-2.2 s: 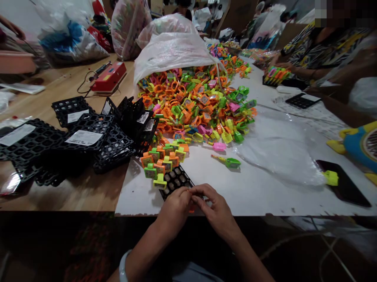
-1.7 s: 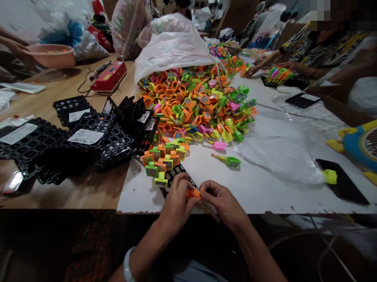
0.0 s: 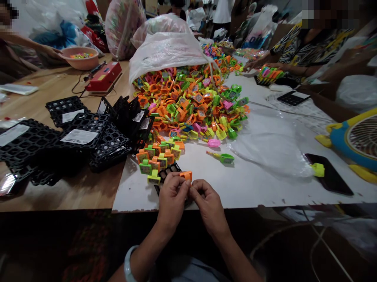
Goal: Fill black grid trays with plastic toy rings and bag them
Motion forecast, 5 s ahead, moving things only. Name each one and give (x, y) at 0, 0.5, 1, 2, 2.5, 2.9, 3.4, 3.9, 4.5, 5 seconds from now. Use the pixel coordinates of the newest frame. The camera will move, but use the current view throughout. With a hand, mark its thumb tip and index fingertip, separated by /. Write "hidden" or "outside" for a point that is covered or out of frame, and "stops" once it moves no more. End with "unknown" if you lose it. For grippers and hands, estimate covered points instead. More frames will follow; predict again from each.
orange toy ring: (186, 178) (187, 179) (187, 179) (177, 174) (173, 173) (165, 172) hidden hidden hidden hidden
green toy ring: (226, 158) (226, 158) (226, 158) (226, 158) (226, 158) (226, 158) (226, 158) (201, 158) (177, 166) hidden
left hand: (188, 179)/(190, 186) (189, 179)/(193, 182) (186, 179)/(191, 174) (155, 171)/(158, 154) (153, 171)/(157, 153) (155, 168)/(158, 151) (171, 160)/(169, 145) (174, 153)/(173, 140) (171, 153)/(173, 141) (174, 157)/(173, 142)

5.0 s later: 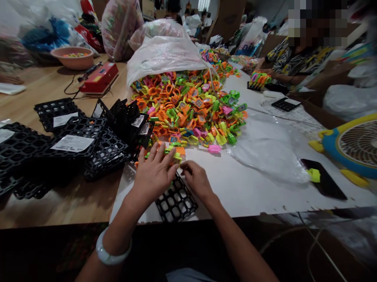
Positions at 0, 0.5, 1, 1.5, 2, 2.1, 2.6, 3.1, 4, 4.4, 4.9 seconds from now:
orange toy ring: (180, 152) (189, 155) (194, 166) (214, 194) (216, 200) (219, 203) (219, 206) (216, 206) (215, 203) (231, 199) (341, 169)
left hand: (177, 165)/(175, 149) (171, 166)/(169, 150) (183, 173)/(182, 154) (206, 190)/(210, 188) (206, 197)/(209, 198) (212, 199)/(213, 204) (210, 199)/(212, 204) (212, 197)/(215, 201) (206, 197)/(212, 196) (227, 203)/(237, 186) unknown
right hand: (182, 171)/(174, 167) (191, 157)/(190, 155) (203, 174)/(202, 172) (218, 196)/(212, 197) (223, 202)/(216, 204) (224, 206)/(218, 208) (227, 205)/(221, 206) (225, 204)/(220, 205) (225, 205)/(228, 211) (236, 197)/(239, 201) (336, 174)/(343, 173)

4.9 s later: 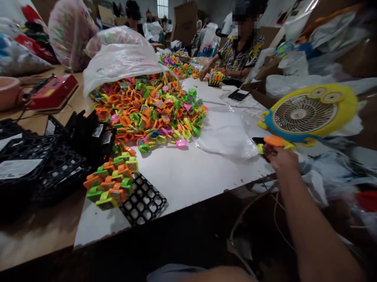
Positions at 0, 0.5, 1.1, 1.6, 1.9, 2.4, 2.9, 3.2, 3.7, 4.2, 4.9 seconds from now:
orange toy ring: (274, 142) (253, 136) stops
yellow toy ring: (260, 148) (263, 152) (270, 154) (172, 206) (159, 194) (159, 193) (162, 197) (160, 194) (154, 170) (143, 180) hidden
right hand: (271, 146)/(275, 144) (263, 148)/(265, 151) (260, 154)/(267, 159) (177, 210)/(180, 206) (173, 191)/(169, 189) (169, 194)/(161, 190) (167, 196)/(171, 199) (169, 193)/(166, 188) (149, 185)/(150, 180) (141, 187)/(139, 185) (161, 151)/(160, 151)

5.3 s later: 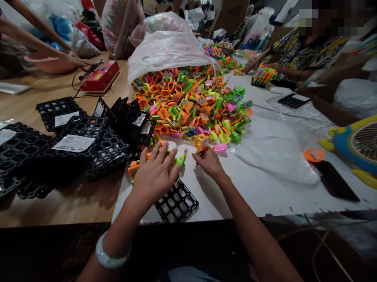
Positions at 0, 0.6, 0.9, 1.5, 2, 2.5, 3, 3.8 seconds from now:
orange toy ring: (201, 143) (184, 167) (183, 170) (185, 158) stops
green toy ring: (180, 161) (188, 154) (190, 152) (197, 146) (170, 191) (165, 192) hidden hidden
yellow toy ring: hidden hidden hidden hidden hidden hidden (212, 136) (203, 159)
left hand: (180, 166)/(176, 149) (180, 166)/(176, 150) (180, 167)/(179, 149) (186, 162)/(185, 151) unknown
right hand: (191, 154)/(193, 153) (180, 177)/(176, 175) (178, 177)/(173, 175) (199, 157)/(197, 158) (164, 199)/(159, 198) (167, 195)/(157, 185) (203, 149)/(200, 148) (210, 159)/(209, 153)

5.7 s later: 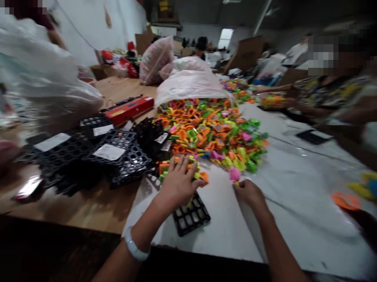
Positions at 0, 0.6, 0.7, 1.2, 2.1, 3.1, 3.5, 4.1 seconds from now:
pink toy ring: (234, 175) (211, 195) (203, 195) (198, 197) (197, 192) (197, 192) (197, 192) hidden
blue toy ring: hidden (211, 157) (211, 157) (211, 157) (211, 157) (220, 195) (213, 192) (209, 198)
right hand: (235, 182)/(241, 187) (194, 201)/(193, 200) (192, 200)/(192, 201) (199, 202)/(193, 198) (215, 168)/(216, 164) (202, 199)/(200, 194) (196, 198)/(195, 196) (195, 202)/(193, 198)

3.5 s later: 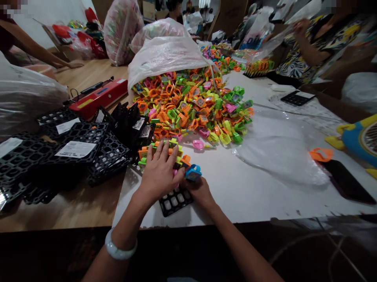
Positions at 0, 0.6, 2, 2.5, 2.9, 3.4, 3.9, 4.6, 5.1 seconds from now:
blue toy ring: (193, 173) (190, 179) (183, 163) stops
pink toy ring: (199, 144) (199, 144) (195, 171) (190, 162) stops
pink toy ring: (204, 133) (204, 133) (204, 133) (204, 133) (202, 143) (176, 186) (169, 191) stops
yellow toy ring: hidden hidden hidden hidden hidden (209, 139) (209, 139) (209, 139) (206, 158)
left hand: (182, 168)/(178, 147) (191, 174)/(181, 145) (189, 171)/(188, 156) (188, 170)/(188, 156) (190, 157)/(187, 144) (179, 162)/(180, 146) stops
right hand: (181, 181)/(181, 178) (182, 184)/(180, 181) (185, 180)/(184, 178) (195, 161)/(191, 157) (208, 149)/(208, 148) (163, 196)/(167, 192) (164, 194)/(159, 188) (214, 149)/(210, 143) (215, 152)/(209, 149)

